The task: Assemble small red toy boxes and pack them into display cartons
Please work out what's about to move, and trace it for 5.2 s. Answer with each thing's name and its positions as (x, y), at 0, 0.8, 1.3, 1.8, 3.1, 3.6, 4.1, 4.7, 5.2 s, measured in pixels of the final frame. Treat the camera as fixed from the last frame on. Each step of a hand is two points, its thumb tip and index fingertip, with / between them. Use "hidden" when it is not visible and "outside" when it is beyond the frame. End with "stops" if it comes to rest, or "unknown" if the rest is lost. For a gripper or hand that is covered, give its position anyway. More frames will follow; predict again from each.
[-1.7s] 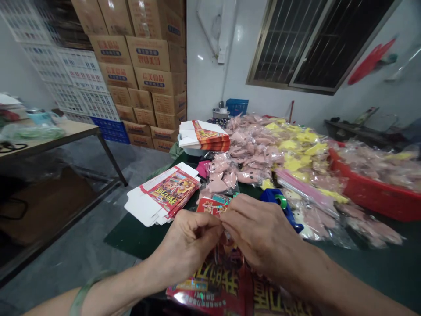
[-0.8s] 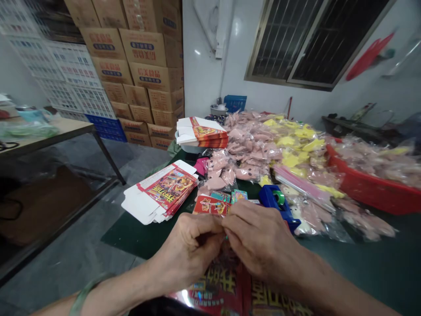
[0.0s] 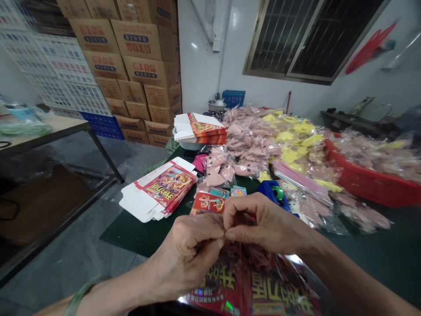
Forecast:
red display carton of toy boxes: (242, 276) (242, 276) (242, 276) (242, 276) (240, 248) (240, 247) (237, 250) (238, 254) (239, 255)
clear plastic wrapping film: (240, 268) (243, 266) (245, 259) (245, 255) (240, 243) (237, 243) (233, 247) (238, 250) (239, 251)
left hand: (218, 238)/(206, 262) (232, 219)/(234, 231) (217, 198)/(209, 211) (223, 200)/(213, 207) (203, 194)/(196, 198) unknown
right hand: (226, 235)/(234, 238) (237, 213)/(242, 224) unknown

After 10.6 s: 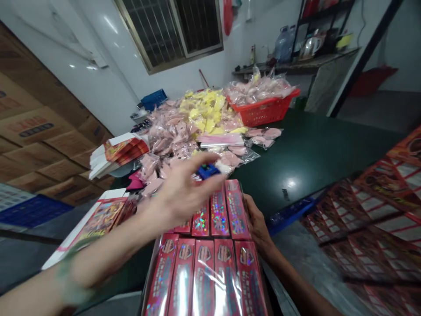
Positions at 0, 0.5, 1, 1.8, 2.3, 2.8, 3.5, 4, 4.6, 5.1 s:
red display carton of toy boxes: (207, 250) (190, 245) (157, 267) (159, 260) (159, 260) (159, 260) (159, 260) (159, 260) (159, 260) (163, 254)
clear plastic wrapping film: (205, 268) (181, 269) (141, 296) (93, 306) (103, 309) (93, 275) (130, 255) (132, 248) (137, 238) (146, 237)
left hand: (213, 179)/(212, 167) (98, 306)/(139, 273) unknown
right hand: (240, 208)/(233, 195) (223, 212)/(221, 200) (212, 256)/(202, 237) (143, 241)/(137, 257) (143, 249)/(147, 251) (122, 194)/(137, 199) (150, 187)/(158, 191) (157, 184)/(164, 185) (161, 184)/(170, 187) (163, 192)/(174, 193)

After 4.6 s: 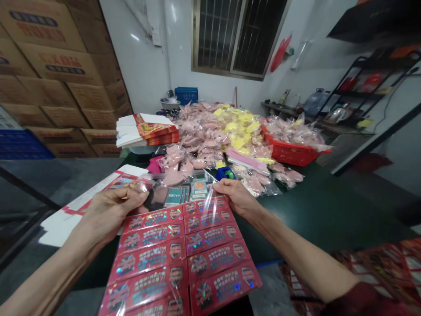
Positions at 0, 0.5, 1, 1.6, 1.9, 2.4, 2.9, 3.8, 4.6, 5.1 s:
red display carton of toy boxes: (183, 256) (190, 258) (187, 269) (194, 232) stops
clear plastic wrapping film: (181, 233) (186, 234) (178, 198) (189, 239) (185, 233) (165, 245) (170, 245) (171, 257) (174, 260) (177, 257)
left hand: (152, 197)/(143, 206) (154, 202)/(142, 207) (133, 201)/(121, 208) (147, 234)/(146, 246) (142, 225)/(148, 237) (132, 216)/(136, 231) (119, 252)/(130, 261) (132, 240)/(146, 247) (145, 252)/(151, 264) (148, 256)/(153, 265)
right hand: (212, 186)/(220, 192) (210, 194)/(217, 199) (229, 189)/(235, 199) (231, 224)/(234, 220) (232, 192)/(233, 187) (139, 233)/(145, 230) (145, 223)/(149, 233) (142, 247)/(138, 256) (144, 251)/(148, 259) (151, 230)/(151, 241)

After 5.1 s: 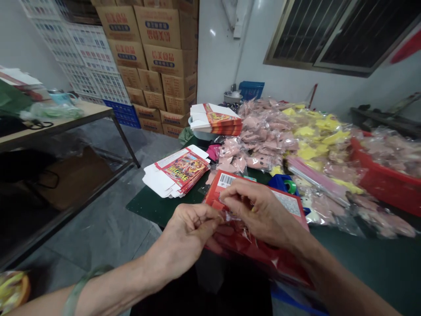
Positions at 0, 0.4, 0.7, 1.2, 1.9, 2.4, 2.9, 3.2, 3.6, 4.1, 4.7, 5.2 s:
clear plastic wrapping film: (253, 235) (255, 236) (255, 238) (256, 235) (253, 233) (262, 227) (264, 228) (264, 225) (263, 227) (262, 224) (260, 224) (256, 218)
left hand: (227, 221)/(230, 230) (231, 220)/(238, 229) (230, 216)/(230, 231) (227, 215)/(229, 229) (228, 216)/(227, 225) (217, 204)/(222, 203) (215, 201)/(222, 201) (215, 202)/(223, 201) (214, 200)/(222, 199) (210, 200)/(209, 195) (222, 192)/(208, 186) (219, 185)/(209, 186)
right hand: (229, 201)/(228, 210) (225, 211)/(229, 222) (226, 205)/(231, 217) (227, 215)/(224, 222) (246, 180)/(245, 188) unknown

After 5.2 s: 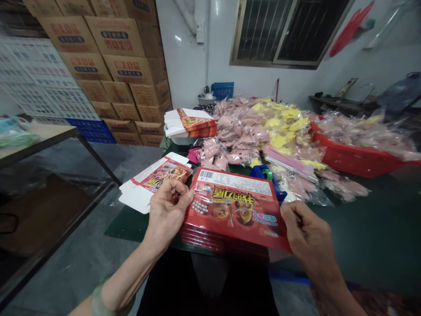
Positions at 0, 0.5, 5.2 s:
right hand: (286, 207)/(285, 221) (274, 206)/(287, 220) unknown

